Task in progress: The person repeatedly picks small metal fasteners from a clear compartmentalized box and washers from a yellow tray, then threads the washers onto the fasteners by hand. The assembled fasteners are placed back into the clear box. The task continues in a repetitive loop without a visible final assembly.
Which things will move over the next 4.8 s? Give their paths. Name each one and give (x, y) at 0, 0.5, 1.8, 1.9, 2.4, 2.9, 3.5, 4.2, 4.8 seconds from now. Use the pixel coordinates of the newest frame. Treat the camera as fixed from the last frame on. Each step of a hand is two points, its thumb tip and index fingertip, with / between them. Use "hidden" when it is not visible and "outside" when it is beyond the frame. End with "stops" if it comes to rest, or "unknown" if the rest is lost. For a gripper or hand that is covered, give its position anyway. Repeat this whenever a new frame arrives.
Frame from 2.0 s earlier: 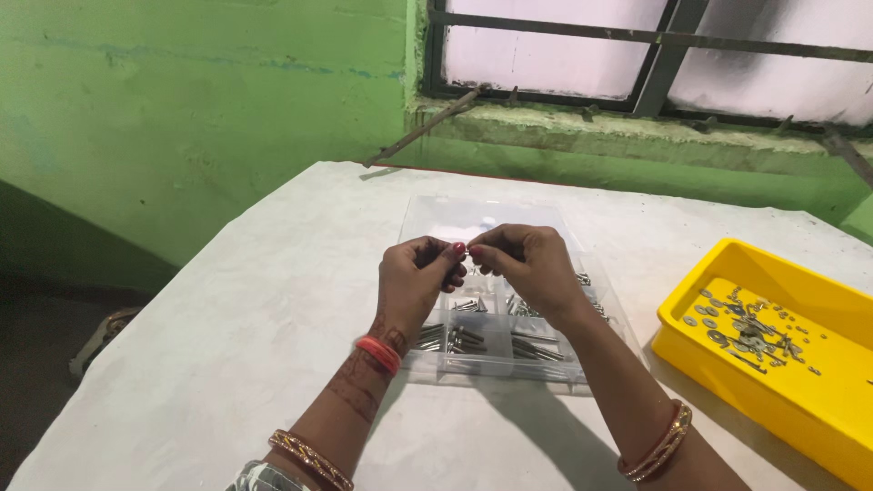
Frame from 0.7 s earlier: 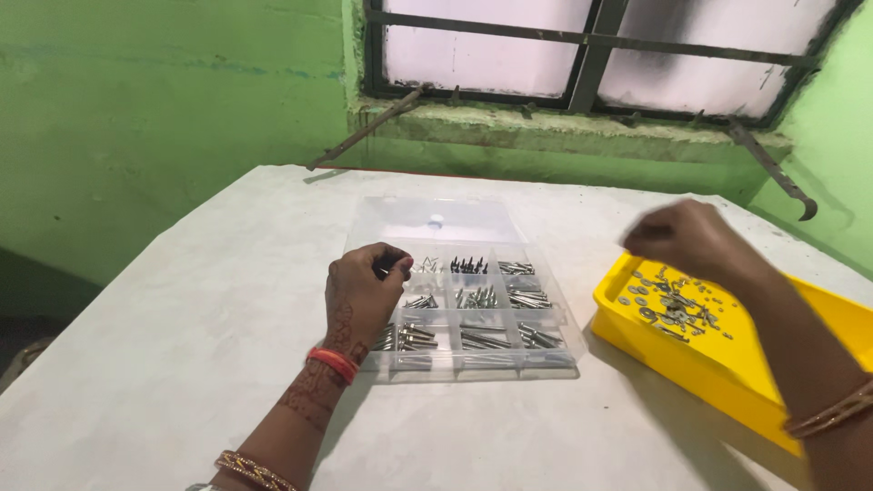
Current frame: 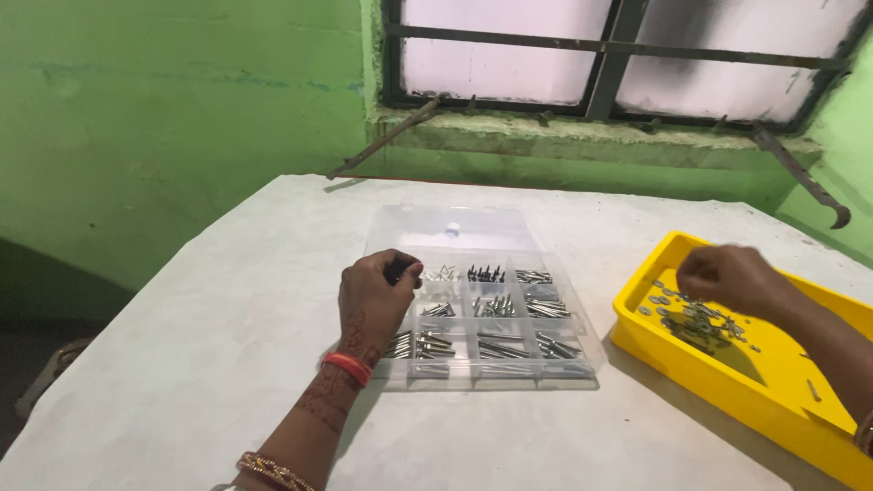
pile of metal washers and screws: (700, 321) (700, 321) (700, 321) (700, 321) (700, 321) (700, 321) (689, 295) (687, 289) (680, 306)
silver machine screw: (681, 295) (520, 260) (505, 276) (508, 275) hidden hidden hidden hidden hidden
right hand: (682, 284)/(682, 278) (524, 255)/(520, 247) (511, 274)/(509, 270) (513, 270)/(508, 264) (702, 284)/(703, 272) (720, 328)/(717, 321) (684, 318)/(669, 292) (655, 305)/(665, 272) (687, 313)/(687, 307)

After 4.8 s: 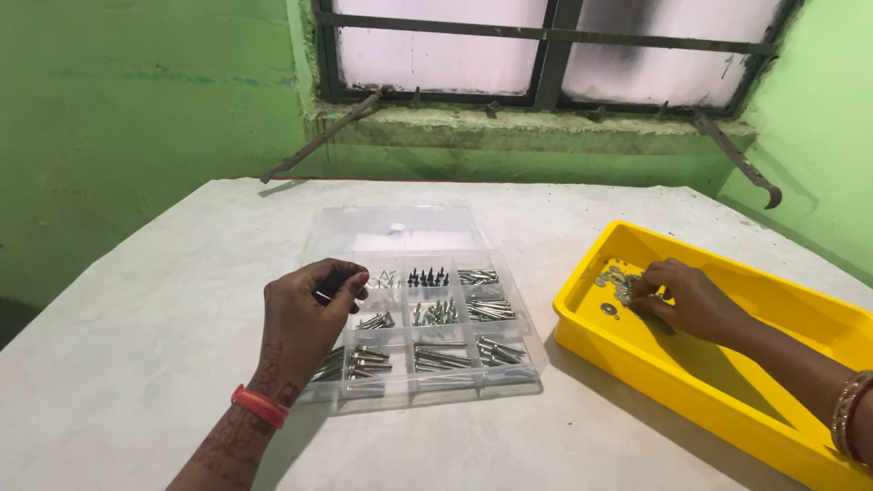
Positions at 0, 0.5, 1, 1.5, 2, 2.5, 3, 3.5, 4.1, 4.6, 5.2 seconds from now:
small silver screw: hidden hidden (645, 295) (518, 206) (359, 268) (362, 274) (365, 279) (365, 289) hidden hidden hidden
left hand: (361, 277)/(363, 274) (361, 277)/(365, 271) (363, 277)/(362, 275) (360, 271)/(361, 276) (353, 272)/(355, 265) (354, 277)/(359, 271) (358, 282)/(360, 273) (357, 290)/(353, 289) (360, 306)/(354, 306) (366, 295)/(358, 295) (367, 292)/(358, 293)
right hand: (637, 301)/(636, 294) (646, 309)/(644, 303) (645, 306)/(654, 301) (523, 204)/(517, 194) (372, 276)/(362, 265) (370, 282)/(369, 267) (386, 285)/(374, 273) (373, 289)/(371, 272) (484, 251)/(481, 239) (661, 314)/(659, 301) (649, 277)/(650, 270)

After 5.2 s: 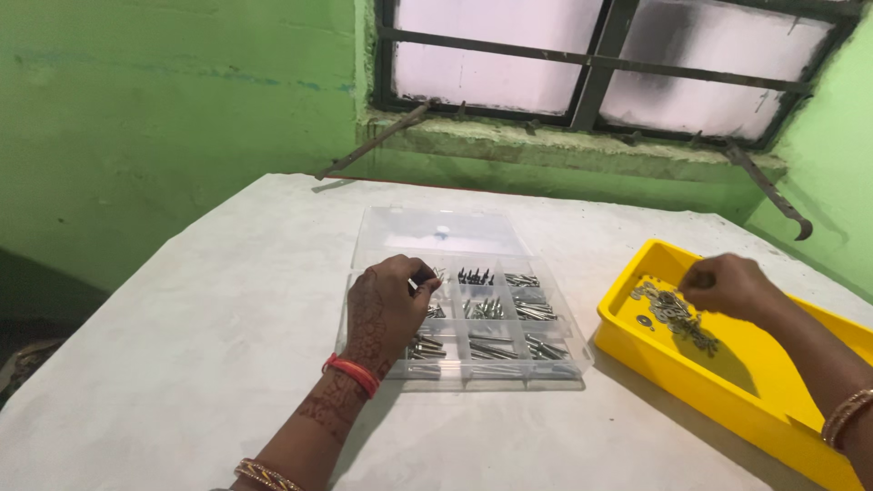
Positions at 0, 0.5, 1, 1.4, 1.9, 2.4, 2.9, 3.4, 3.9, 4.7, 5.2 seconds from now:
small silver screw: (681, 291) (448, 274) (434, 279) (435, 291) hidden hidden hidden hidden hidden hidden hidden
thin metal screw: hidden hidden hidden hidden hidden hidden hidden hidden (671, 262) (440, 259) (441, 261)
thin metal screw: hidden hidden hidden hidden hidden hidden hidden hidden hidden (444, 276) (426, 265)
left hand: (436, 282)/(428, 283) (439, 272)/(437, 273) (430, 278)/(429, 277) (426, 291)/(427, 286) (427, 292)/(427, 287) (427, 289)/(425, 284) (429, 292)/(429, 288) (429, 290)/(429, 286) (436, 283)/(431, 277) (432, 285)/(448, 276) (425, 272)/(431, 273)
right hand: (686, 297)/(687, 291) (462, 274)/(454, 265) (444, 280)/(437, 272) (449, 292)/(445, 286) (491, 272)/(488, 260) (689, 324)/(714, 334) (693, 313)/(701, 311) (670, 303)/(669, 301) (670, 267)/(678, 263) (445, 263)/(440, 266) (451, 259)/(446, 263)

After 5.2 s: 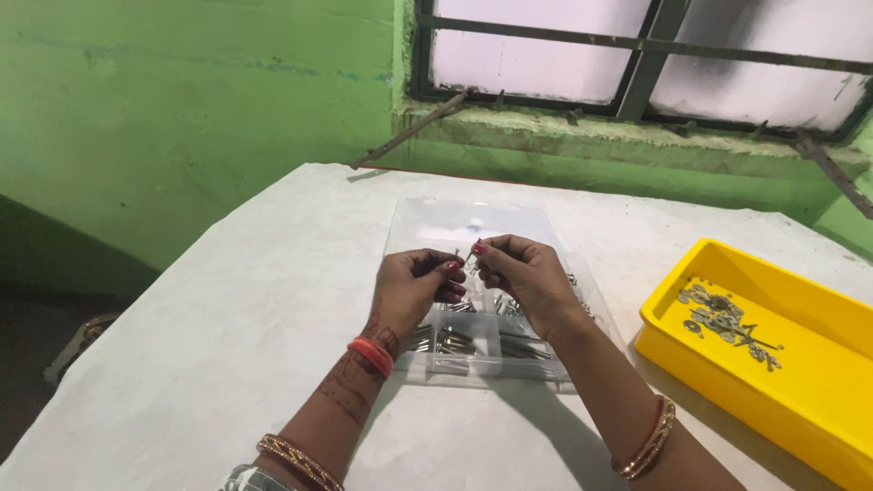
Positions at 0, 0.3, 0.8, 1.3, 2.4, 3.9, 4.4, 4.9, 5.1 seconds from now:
thin metal screw: (472, 251) (470, 249) (476, 236) (469, 258) (462, 269) (474, 290) (465, 301) (465, 301) hidden
right hand: (482, 248)/(477, 253) (475, 252)/(470, 255) (491, 240)/(489, 235) (477, 253)/(472, 247) (467, 270)/(466, 263) (486, 284)/(477, 280) (501, 297)/(472, 303) (506, 297)/(474, 300) (504, 293)/(471, 293)

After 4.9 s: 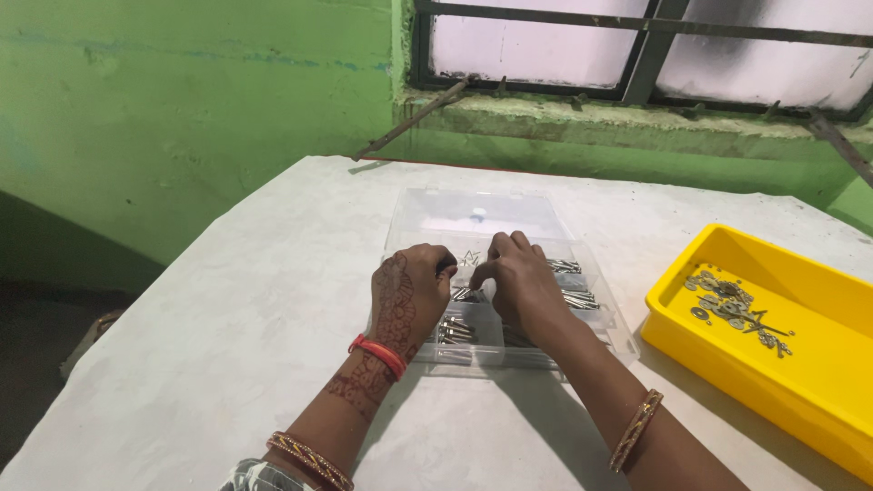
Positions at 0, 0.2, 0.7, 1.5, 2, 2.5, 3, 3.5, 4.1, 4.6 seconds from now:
small silver screw: hidden hidden hidden (752, 311) (487, 259) (469, 261) (464, 271) hidden hidden hidden
left hand: (453, 269)/(451, 267) (450, 269)/(450, 265) (450, 269)/(450, 267) (449, 269)/(449, 265) (473, 267)/(469, 252) (461, 265)/(461, 261) (458, 270)/(452, 269) (454, 269)/(456, 266) stops
right hand: (505, 288)/(472, 291) (502, 283)/(469, 284) (606, 229)/(602, 218) (754, 309)/(763, 305) (500, 259)/(491, 250) (481, 267)/(475, 254) (476, 271)/(472, 265) (576, 239)/(572, 223) (731, 301)/(736, 295) (713, 287)/(713, 288)

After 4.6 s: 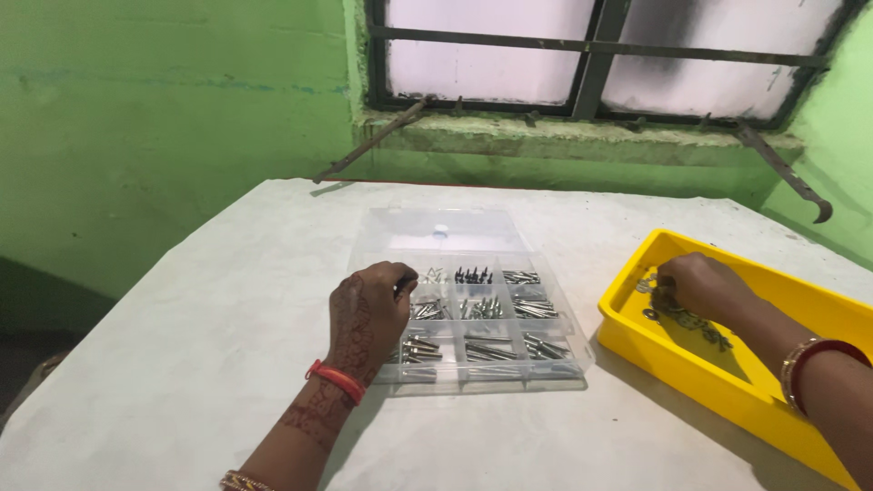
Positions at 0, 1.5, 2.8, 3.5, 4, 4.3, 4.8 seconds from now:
long silver screw: hidden hidden (703, 309) (709, 323) (516, 261) (435, 276) (434, 278)
left hand: (410, 284)/(411, 280) (408, 285)/(410, 279) (409, 285)/(410, 280) (412, 284)/(411, 278) (433, 288)/(431, 270) (420, 277)/(427, 274) (419, 275)/(424, 270)
right hand: (665, 288)/(665, 288) (682, 267)/(674, 264) (718, 309)/(709, 298) (714, 320)/(722, 317) (524, 268)/(527, 260) (446, 285)/(450, 279) (442, 273)/(437, 266)

